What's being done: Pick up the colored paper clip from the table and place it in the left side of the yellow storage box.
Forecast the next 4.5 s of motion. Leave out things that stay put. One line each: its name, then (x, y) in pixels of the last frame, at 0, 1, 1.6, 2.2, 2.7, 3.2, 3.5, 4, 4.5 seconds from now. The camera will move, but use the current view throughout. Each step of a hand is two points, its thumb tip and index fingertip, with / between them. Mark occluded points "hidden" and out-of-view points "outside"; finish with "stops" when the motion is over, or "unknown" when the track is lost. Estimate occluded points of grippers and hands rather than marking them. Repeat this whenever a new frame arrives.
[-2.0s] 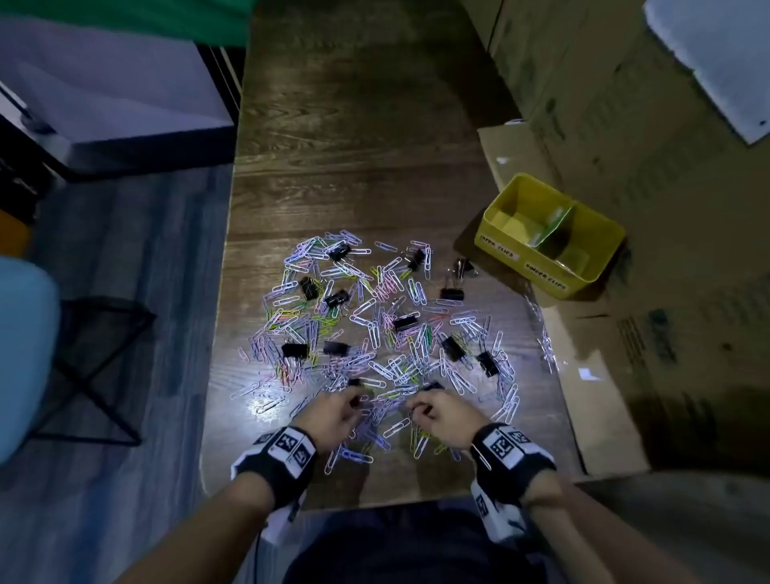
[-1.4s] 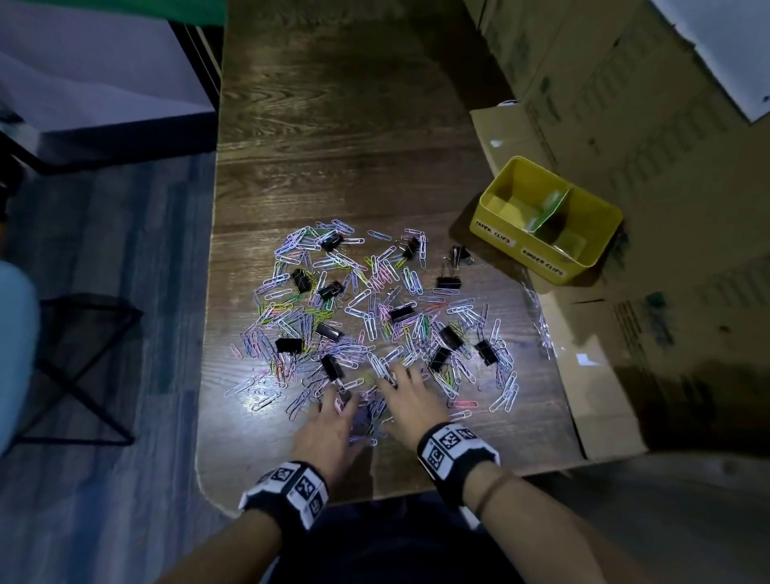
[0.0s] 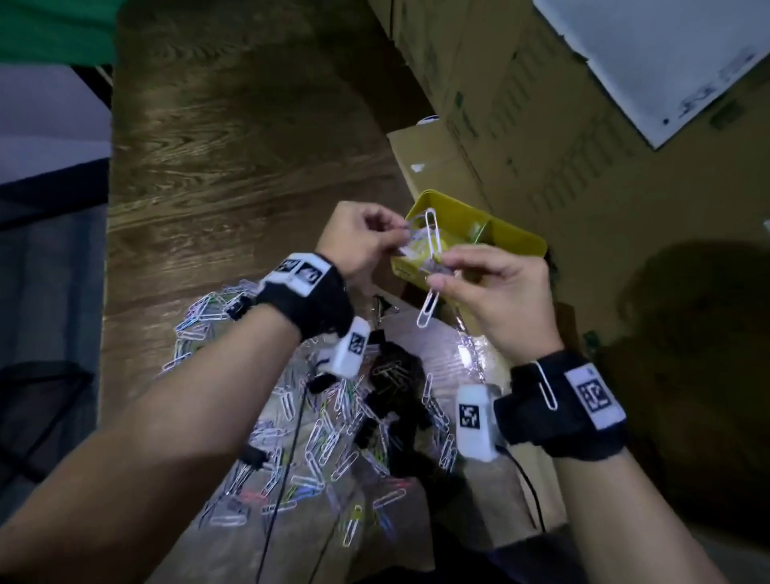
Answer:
black binder clip: (419, 414) (419, 414) (426, 373) (475, 364) stops
black binder clip: hidden (379, 404) (385, 407) (350, 400) (322, 395) stops
black binder clip: hidden (369, 431) hidden hidden (307, 408) stops
bunch of colored paper clips: hidden hidden hidden hidden (409, 414) (394, 409) (374, 398) (391, 282) (425, 257)
bunch of colored paper clips: hidden hidden hidden (436, 425) (428, 415) (413, 408) (422, 407) (427, 362) (449, 217)
left hand: (407, 239)/(406, 232) (389, 454)/(394, 392) (378, 410)/(383, 390) (386, 400)/(404, 364) (411, 438)/(415, 383) (386, 408)/(395, 391) (376, 405)/(377, 391) (384, 296)/(390, 276) (427, 251)/(427, 240)
right hand: (428, 283)/(439, 254) (397, 326)/(398, 319) (433, 381)/(425, 366) (439, 461)/(468, 443) (415, 450)/(430, 387) (415, 417)/(414, 395) (417, 415)/(418, 408) (437, 371)/(440, 357) (452, 230)/(464, 219)

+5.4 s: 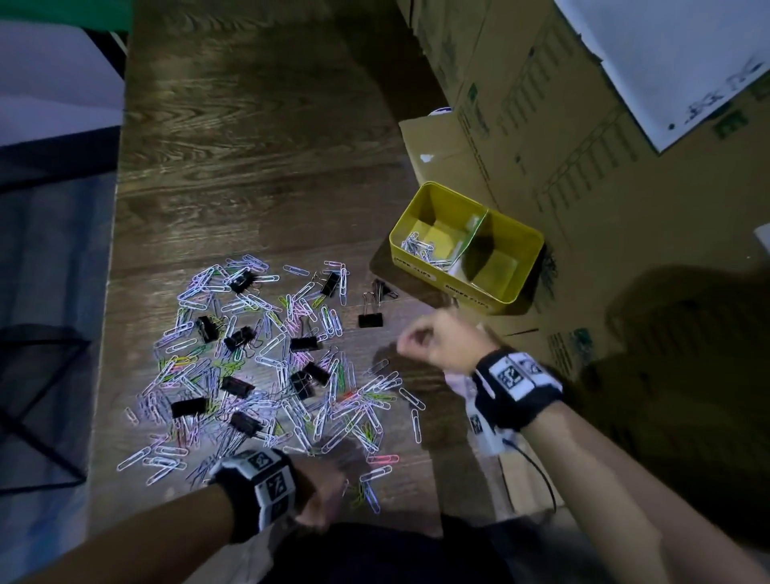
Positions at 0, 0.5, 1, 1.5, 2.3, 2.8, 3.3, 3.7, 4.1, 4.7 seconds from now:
bunch of colored paper clips: (374, 478) (366, 442) (371, 420) (371, 409) (409, 344) (450, 203) (420, 241) (423, 248) stops
bunch of colored paper clips: hidden hidden hidden (353, 405) (364, 327) (433, 242) (426, 245) (421, 248) hidden hidden
bunch of colored paper clips: hidden hidden hidden hidden hidden hidden (384, 407) (378, 415) (358, 410) (372, 373)
left hand: (318, 515)/(315, 523) (352, 438)/(362, 439) (358, 434)/(367, 412) (343, 425)/(352, 415) (366, 340)/(369, 332) (435, 241)/(436, 235) (390, 370)/(400, 346) (358, 435)/(371, 391) (338, 403)/(358, 387) (345, 378)/(350, 374)
right hand: (401, 349)/(397, 347) (374, 465)/(379, 464) (373, 456)/(383, 408) (393, 422)/(385, 410) (418, 363)/(420, 352) (458, 216)/(465, 204) (421, 243)/(412, 224) (375, 435)/(381, 369) (375, 421)/(369, 402) (386, 391)/(389, 375)

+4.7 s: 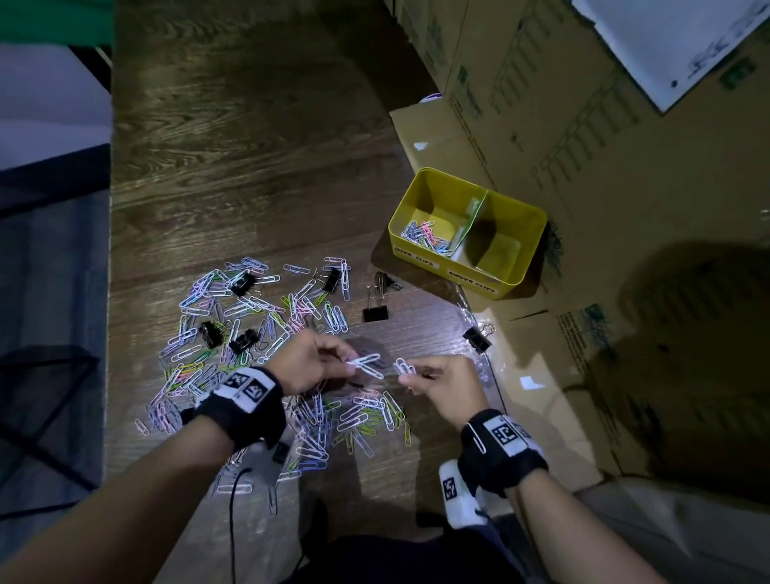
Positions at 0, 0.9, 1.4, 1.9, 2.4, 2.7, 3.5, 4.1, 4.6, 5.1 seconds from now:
bunch of colored paper clips: (381, 365) (436, 207) (434, 232) (434, 232) (434, 232) (434, 232) hidden hidden hidden hidden
bunch of colored paper clips: hidden hidden (383, 415) (373, 416) (371, 412) (376, 383) (452, 183) (432, 231) stops
left hand: (354, 372)/(359, 368) (389, 243)/(398, 235) (361, 415)/(376, 395) (360, 435)/(371, 394) (356, 407)/(366, 400) (352, 391)/(358, 384) (419, 212)/(424, 208) (313, 386)/(319, 387) (333, 461)/(327, 426) (322, 457)/(331, 443)
right hand: (397, 382)/(399, 366) (432, 207)/(438, 194) (390, 353)/(394, 346) (378, 430)/(387, 391) (382, 416)/(380, 402) (387, 400)/(388, 384) (448, 187)/(454, 177) (365, 310)/(360, 288) (341, 461)/(357, 377) (362, 431)/(342, 420)

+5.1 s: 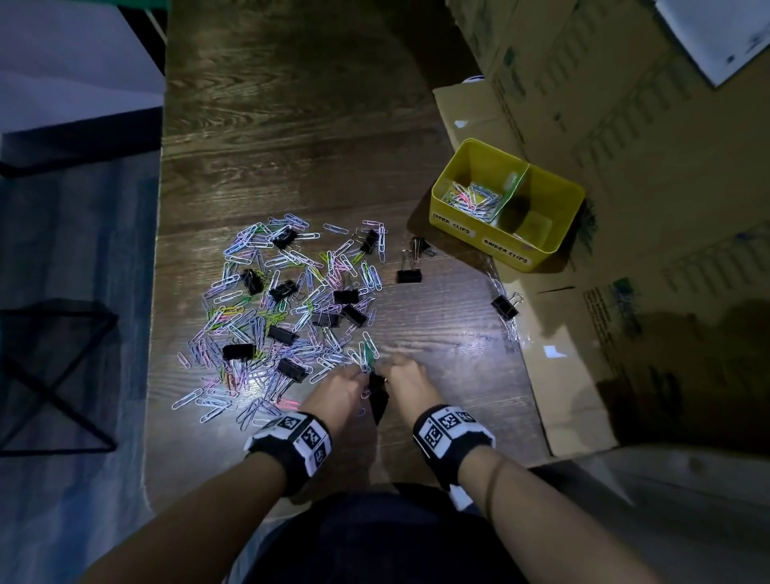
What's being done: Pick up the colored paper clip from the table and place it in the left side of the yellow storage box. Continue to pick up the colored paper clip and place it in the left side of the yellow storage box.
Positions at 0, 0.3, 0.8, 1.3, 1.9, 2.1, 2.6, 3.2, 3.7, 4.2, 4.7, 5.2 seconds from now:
black binder clip: (291, 370) (291, 370) (291, 370) (291, 370) (291, 370) (291, 370) (291, 370) (291, 370) (291, 370) (291, 370) (291, 370) (298, 353)
bunch of colored paper clips: (369, 383) (379, 377) (446, 315) (522, 153) (469, 197) (469, 197) (469, 197) (469, 197) hidden hidden hidden hidden
bunch of colored paper clips: hidden hidden hidden hidden (385, 357) (390, 360) (377, 379) (384, 362) (434, 249) (487, 158) (451, 199) (468, 199)
left hand: (352, 402)/(360, 391) (351, 393)/(359, 395) (401, 289)/(410, 283) (474, 196)/(483, 194) (385, 325)/(395, 322) (375, 389)/(387, 355) (351, 396)/(367, 369) (362, 363)/(377, 352) (420, 247)/(422, 240) (470, 182)/(473, 176) (351, 317)/(355, 317) (285, 366)/(290, 347)
right hand: (392, 380)/(372, 371) (394, 375)/(385, 364) (442, 309)/(449, 292) (506, 158)/(516, 139) (462, 174)/(462, 170) (414, 256)/(411, 244) (392, 391)/(377, 361) (407, 370)/(404, 369) (445, 280)/(448, 272) (490, 159)/(496, 158) (447, 198)/(439, 188) (298, 407)/(291, 393)

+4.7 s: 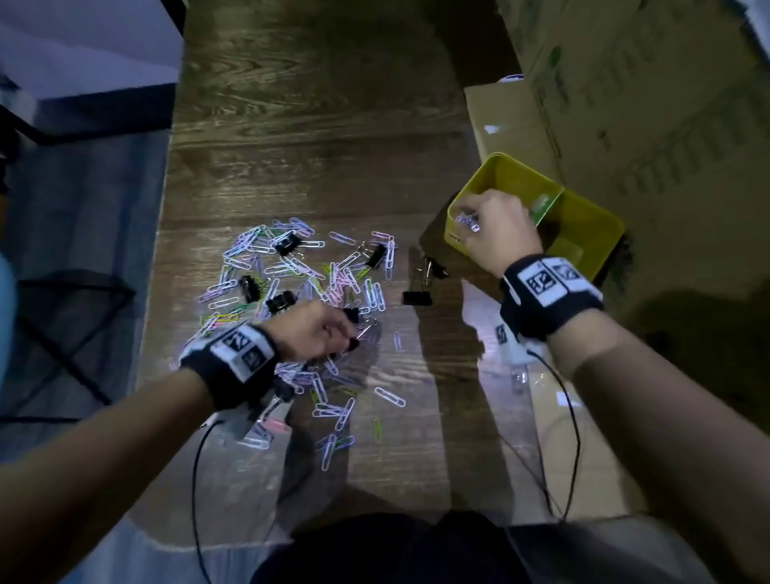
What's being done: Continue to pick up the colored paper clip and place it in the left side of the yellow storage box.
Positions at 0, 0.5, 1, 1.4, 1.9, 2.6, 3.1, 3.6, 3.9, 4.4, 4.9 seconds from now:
black binder clip: (283, 389) (285, 373) stops
bunch of colored paper clips: (468, 220) (487, 221) (487, 221) (487, 221) (487, 221) (487, 221) hidden hidden hidden hidden hidden
bunch of colored paper clips: hidden hidden (287, 426) (302, 429) (322, 427) (379, 384) (497, 218) (526, 176) (484, 222) stops
left hand: (344, 345)/(348, 344) (270, 388)/(278, 368) (233, 447)/(235, 415) (246, 454)/(274, 406) (301, 437)/(324, 406) (307, 409)/(319, 414) (471, 231)/(473, 219) (492, 227)/(500, 207) (438, 240)/(464, 217) (374, 337)/(390, 307) (303, 425)/(333, 395)
right hand: (462, 224)/(454, 209) (280, 435)/(275, 416) (317, 425)/(365, 374) (306, 467)/(348, 388) (321, 441)/(332, 389) (363, 396)/(371, 377) (499, 237)/(519, 216) (503, 177)/(521, 163) (477, 191)/(489, 175) (392, 334)/(388, 322) (349, 420)/(355, 388)

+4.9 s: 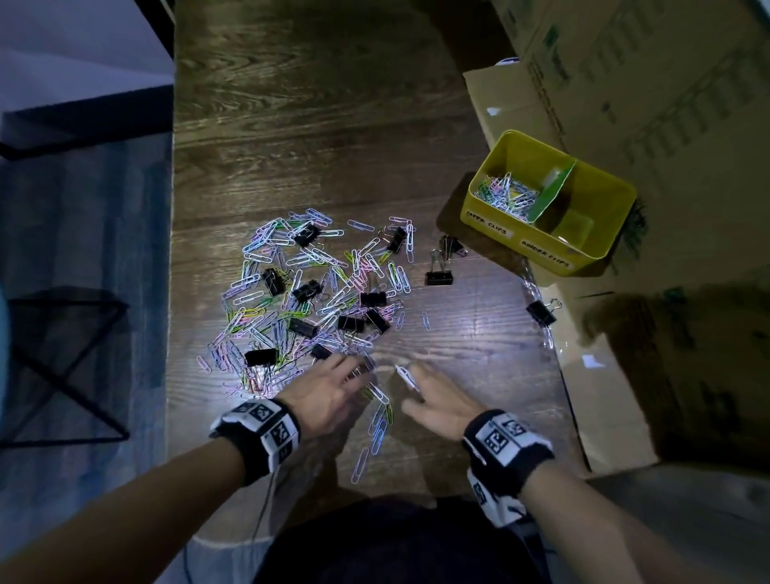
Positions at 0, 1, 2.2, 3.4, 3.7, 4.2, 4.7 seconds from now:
black binder clip: (351, 324) (351, 324) (351, 324) (351, 324) (357, 325) (380, 300) (380, 298)
black binder clip: (321, 353) (321, 353) (321, 353) (316, 349) (320, 362) (344, 313) (344, 313)
black binder clip: (302, 328) (302, 328) (302, 328) (297, 327) (296, 327) (288, 310) (281, 322)
black binder clip: (261, 356) (261, 356) (261, 356) (261, 356) (261, 356) (267, 351) (272, 346)
black binder clip: (373, 299) (373, 299) hidden (371, 299) (371, 303) (402, 274) (401, 274)
bunch of colored paper clips: (380, 403) (365, 396) (467, 230) (506, 194) stops
left hand: (345, 409)/(371, 378) (331, 418)/(348, 398) (438, 213)/(445, 197) (324, 364)/(324, 340) (325, 373)/(324, 349) (315, 315)/(314, 298) (270, 357)/(276, 342)
right hand: (396, 397)/(395, 367) (376, 420)/(375, 397) (484, 257)/(517, 258) (391, 321)/(368, 299) (369, 341)/(359, 310) (390, 313)/(393, 280) (349, 419)/(331, 379)

